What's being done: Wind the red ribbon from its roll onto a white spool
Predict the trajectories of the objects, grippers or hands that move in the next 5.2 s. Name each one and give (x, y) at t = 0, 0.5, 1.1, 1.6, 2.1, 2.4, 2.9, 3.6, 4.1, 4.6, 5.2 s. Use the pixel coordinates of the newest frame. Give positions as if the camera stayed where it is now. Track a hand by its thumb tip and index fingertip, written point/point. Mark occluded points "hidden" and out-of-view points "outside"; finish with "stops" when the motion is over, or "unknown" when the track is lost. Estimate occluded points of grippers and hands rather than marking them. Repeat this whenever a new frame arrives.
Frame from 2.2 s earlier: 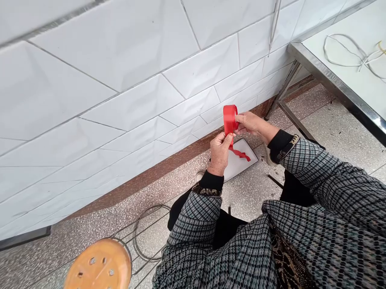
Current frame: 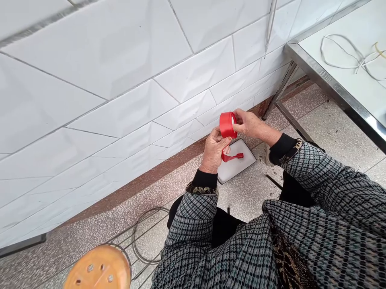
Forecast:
red ribbon on white spool: (228, 125) (232, 116) (232, 119) (232, 124) (229, 128) (227, 131) (228, 126) (229, 122) (231, 124) (232, 128) (226, 131)
left hand: (234, 137)/(226, 130) (231, 129)/(230, 137) (237, 133)/(236, 141) (229, 139)/(223, 126) (232, 142)/(225, 130) (231, 145)/(224, 134) (228, 141)/(223, 129) (232, 144)/(231, 146) (232, 139)/(228, 148) (232, 143)/(226, 130) (232, 144)/(226, 133)
right hand: (230, 128)/(232, 122) (232, 118)/(233, 114) (225, 118)/(229, 125) (222, 123)/(227, 128) (220, 129)/(224, 134) (225, 134)/(226, 129) (219, 127)/(224, 130) (226, 119)/(229, 122) (221, 121)/(226, 127) (220, 130)/(224, 132) (227, 133)/(228, 129)

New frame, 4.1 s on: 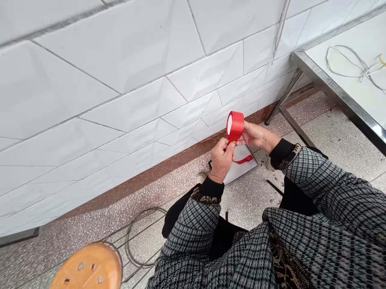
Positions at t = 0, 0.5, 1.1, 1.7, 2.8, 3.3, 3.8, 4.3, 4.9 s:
red ribbon on white spool: (235, 125) (236, 130) (231, 132) (233, 123) (230, 130) (236, 125) (233, 130) (233, 126) (235, 124)
left hand: (236, 140)/(231, 149) (235, 145)/(230, 131) (236, 145)/(231, 135) (236, 139)/(235, 146) (236, 142)/(229, 134) (234, 141)/(233, 140) (216, 138)/(220, 136) (232, 137)/(236, 140) (240, 137)/(241, 143)
right hand: (226, 122)/(230, 129) (225, 131)/(228, 133) (232, 135)/(232, 130) (230, 125)/(233, 130) (226, 136)/(227, 133) (240, 127)/(239, 122) (236, 132)/(238, 129) (234, 129)/(234, 128) (234, 128)/(235, 130)

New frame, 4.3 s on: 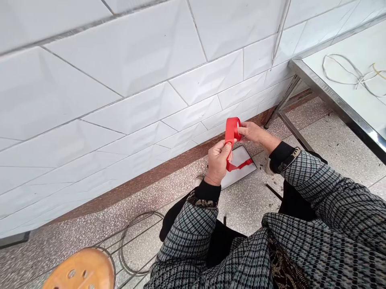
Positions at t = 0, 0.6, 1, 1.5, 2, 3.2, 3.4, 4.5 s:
left hand: (231, 141)/(235, 143) (240, 140)/(241, 147) (239, 140)/(239, 147) (238, 145)/(233, 134) (238, 144)/(232, 135) (242, 140)/(241, 148) (241, 138)/(239, 148) (241, 151)/(233, 139)
right hand: (234, 133)/(233, 132) (233, 132)/(234, 134) (229, 126)/(233, 132) (227, 132)/(232, 135) (231, 136)/(232, 132) (229, 126)/(233, 132) (230, 126)/(232, 131) (231, 139)/(233, 132)

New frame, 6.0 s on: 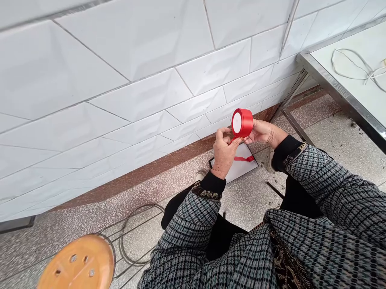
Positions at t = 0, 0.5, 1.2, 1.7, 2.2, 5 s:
red ribbon on white spool: (242, 123) (241, 126) (239, 120) (238, 123) (234, 122) (212, 135)
left hand: (242, 138)/(234, 133) (245, 141)/(238, 128) (239, 132)/(235, 127) (241, 134)/(236, 125) (239, 129)/(234, 126) (213, 143)/(211, 141)
right hand: (232, 121)/(235, 127) (231, 124)/(234, 131) (236, 124)/(238, 124) (229, 124)/(236, 129) (230, 122)/(233, 129) (224, 170)/(228, 171)

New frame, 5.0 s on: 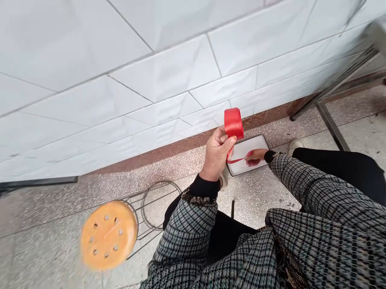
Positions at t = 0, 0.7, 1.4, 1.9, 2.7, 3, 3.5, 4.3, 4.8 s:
red ribbon on white spool: (233, 124) (256, 112) (273, 104) (271, 106) (270, 107) (268, 109) (268, 105) (269, 107) (269, 112)
left hand: (239, 135)/(235, 131) (263, 123)/(252, 125) (275, 117)/(263, 114) (277, 118)/(274, 128) (269, 124)/(266, 110) (271, 126)/(263, 114) (268, 118)/(259, 118) (265, 124)/(259, 127) (267, 128)/(264, 113)
right hand: (238, 161)/(243, 162) (255, 114)/(255, 112) (272, 110)/(272, 107) (266, 110)/(270, 114) (260, 108)/(261, 113) (259, 111)/(258, 114) (264, 108)/(267, 104) (259, 105)/(261, 112) (257, 108)/(262, 115)

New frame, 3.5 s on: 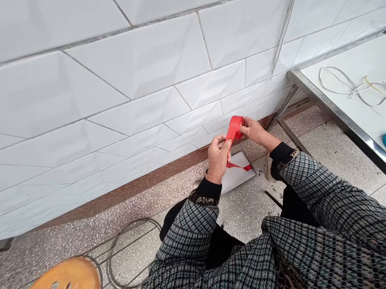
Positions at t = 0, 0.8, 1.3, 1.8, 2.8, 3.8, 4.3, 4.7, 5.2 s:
red ribbon on white spool: (236, 128) (237, 129) (238, 132) (236, 136) (236, 130) (238, 131) (234, 135) (234, 133) (238, 125)
left hand: (235, 139)/(230, 139) (236, 143)/(232, 146) (239, 146)/(234, 134) (242, 149)/(235, 139) (242, 144)/(232, 130) (241, 144)/(233, 130) (241, 146)/(232, 137) (237, 142)/(232, 135) (237, 139)/(237, 146)
right hand: (234, 130)/(236, 126) (230, 128)/(232, 133) (228, 130)/(233, 136) (233, 138)/(232, 132) (233, 131)/(233, 133) (232, 131)/(233, 134) (227, 136)/(228, 138) (233, 138)/(231, 129) (236, 128)/(236, 129)

